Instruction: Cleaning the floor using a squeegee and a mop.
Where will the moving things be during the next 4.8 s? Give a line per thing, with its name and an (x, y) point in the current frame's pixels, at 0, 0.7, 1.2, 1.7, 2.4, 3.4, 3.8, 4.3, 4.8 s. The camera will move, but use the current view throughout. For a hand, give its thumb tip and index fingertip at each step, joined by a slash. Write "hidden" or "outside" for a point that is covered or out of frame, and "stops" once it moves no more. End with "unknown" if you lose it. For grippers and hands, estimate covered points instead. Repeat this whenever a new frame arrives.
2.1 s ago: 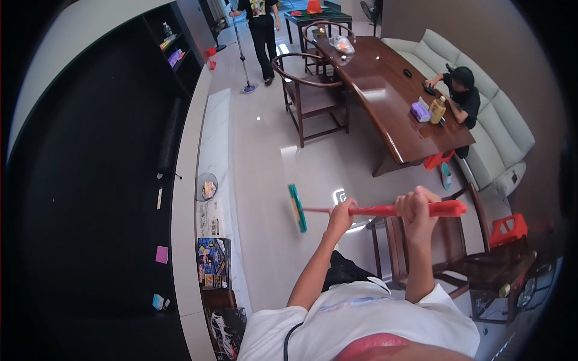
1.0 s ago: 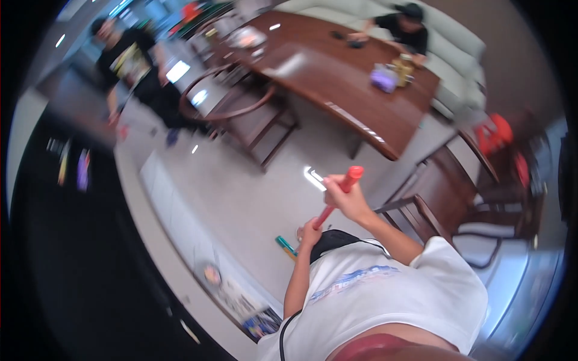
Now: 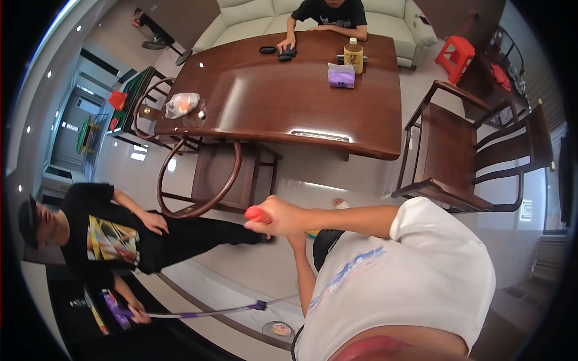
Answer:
red-handled broom with green bristles: (262, 216) (323, 157) (311, 144) (318, 138) (316, 160) (303, 178) (271, 200) (248, 235) (251, 246)
left hand: (298, 222)/(292, 216) (318, 170)/(319, 168) (298, 153)/(304, 152) (297, 157)/(303, 156) (306, 171)/(310, 171) (293, 196)/(296, 196) (279, 215)/(279, 215) (270, 233)/(273, 235) (274, 255)/(267, 260)
right hand: (245, 229)/(262, 227) (334, 102)/(338, 108) (329, 88)/(331, 93) (327, 88)/(327, 93) (316, 138)/(315, 141) (304, 137)/(305, 140) (254, 160)/(255, 161) (210, 219)/(213, 220) (216, 250)/(220, 251)

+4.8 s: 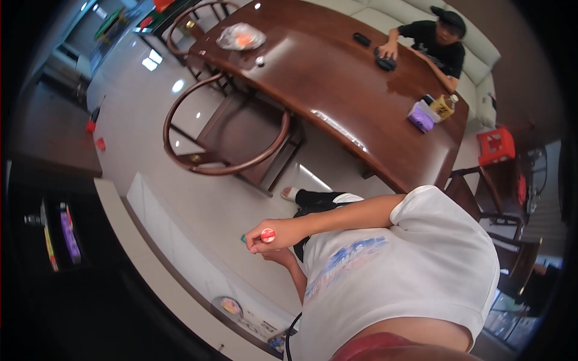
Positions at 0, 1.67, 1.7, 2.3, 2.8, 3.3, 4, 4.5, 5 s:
red-handled broom with green bristles: (268, 236) (200, 226) (196, 220) (134, 170) (155, 168) (123, 124) (125, 104) (120, 76) (133, 73)
left hand: (273, 244)/(263, 245) (217, 226)/(218, 228) (213, 222)/(215, 225) (152, 167)/(148, 163) (176, 179)/(173, 178) (166, 177)/(173, 178) (153, 178)/(159, 178) (152, 146)/(154, 145) (143, 87)/(143, 86)
right hand: (256, 249)/(258, 250) (164, 213)/(160, 216) (160, 208)/(156, 212) (113, 168)/(106, 174) (124, 139)/(125, 142) (128, 93)/(128, 93) (128, 83)/(128, 82) (117, 77)/(115, 76) (116, 64)/(116, 63)

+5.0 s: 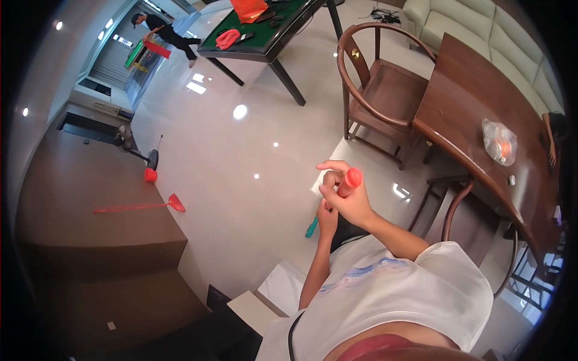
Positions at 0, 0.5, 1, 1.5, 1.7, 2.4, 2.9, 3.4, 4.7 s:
red-handled broom with green bristles: (342, 190) (305, 124) (300, 118) (288, 58) (306, 30) (301, 14) (317, 32) (329, 10) outside
left hand: (337, 199)/(332, 195) (326, 131)/(327, 123) (310, 138)/(312, 141) (304, 75)/(307, 74) (322, 43)/(325, 43) (337, 32)/(340, 29) (328, 47)/(331, 45) (331, 28)/(335, 24) outside
right hand: (323, 188)/(320, 183) (282, 105)/(284, 109) (294, 63)/(295, 69) (269, 26)/(274, 30) (274, 17)/(281, 19) (268, 4)/(273, 7) (294, 23)/(296, 25) outside outside

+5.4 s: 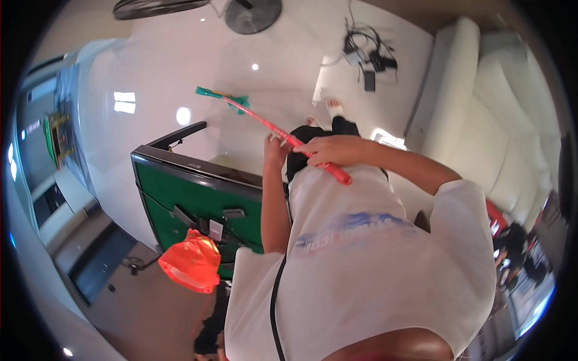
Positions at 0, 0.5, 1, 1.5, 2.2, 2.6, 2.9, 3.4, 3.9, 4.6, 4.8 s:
red-handled broom with green bristles: (275, 129) (207, 118) (168, 105) (122, 106) (93, 123) (87, 144) (76, 157) (84, 174) (87, 181) (98, 226) (105, 230)
left hand: (278, 135)/(275, 130) (218, 109)/(223, 119) (171, 97)/(174, 105) (136, 98)/(137, 102) (105, 110)/(104, 109) (96, 132)/(95, 131) (80, 143)/(79, 144) (92, 165)/(92, 163) (97, 171)/(97, 169) (108, 221)/(107, 219) (117, 226)/(116, 224)
right hand: (322, 166)/(323, 165) (239, 133)/(235, 132) (168, 106)/(167, 103) (128, 100)/(127, 106) (78, 111)/(81, 114) (75, 132)/(77, 136) (55, 147)/(58, 149) (70, 170)/(71, 171) (67, 186)/(70, 185) (75, 222)/(78, 224) (81, 229)/(86, 232)

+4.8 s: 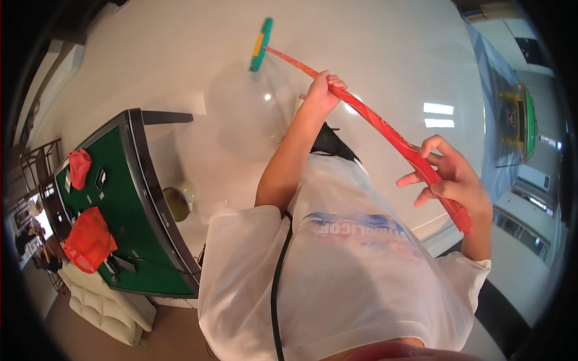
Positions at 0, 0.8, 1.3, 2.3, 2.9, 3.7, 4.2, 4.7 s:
red-handled broom with green bristles: (343, 95) (239, 36) outside outside hidden (83, 10) (73, 21) hidden
left hand: (329, 69)/(328, 77) (228, 44)/(228, 48) (191, 21)/(189, 24) outside outside (95, 20)/(96, 19) (92, 22)/(91, 21) (61, 39)/(62, 38)
right hand: (437, 188)/(426, 155) (278, 16)/(267, 22) outside unknown

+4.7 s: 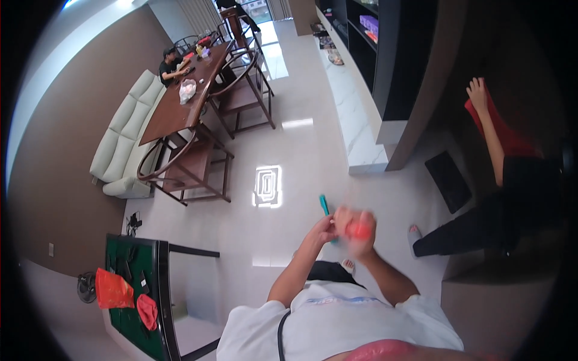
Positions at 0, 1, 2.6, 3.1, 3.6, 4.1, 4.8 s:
red-handled broom with green bristles: (336, 223) (305, 150) (301, 58) (299, 48) (300, 31) (293, 24) (288, 18)
left hand: (339, 217)/(341, 219) (316, 156)/(318, 158) (311, 71)/(311, 72) (302, 59)/(303, 61) (303, 43)/(302, 40) (299, 35)/(299, 34) (292, 28)/(291, 28)
right hand: (361, 218)/(349, 233) (301, 149)/(302, 147) (302, 51)/(302, 53) (300, 40)/(298, 41) (302, 15)/(300, 21) (289, 12)/(290, 11) (284, 7)/(285, 5)

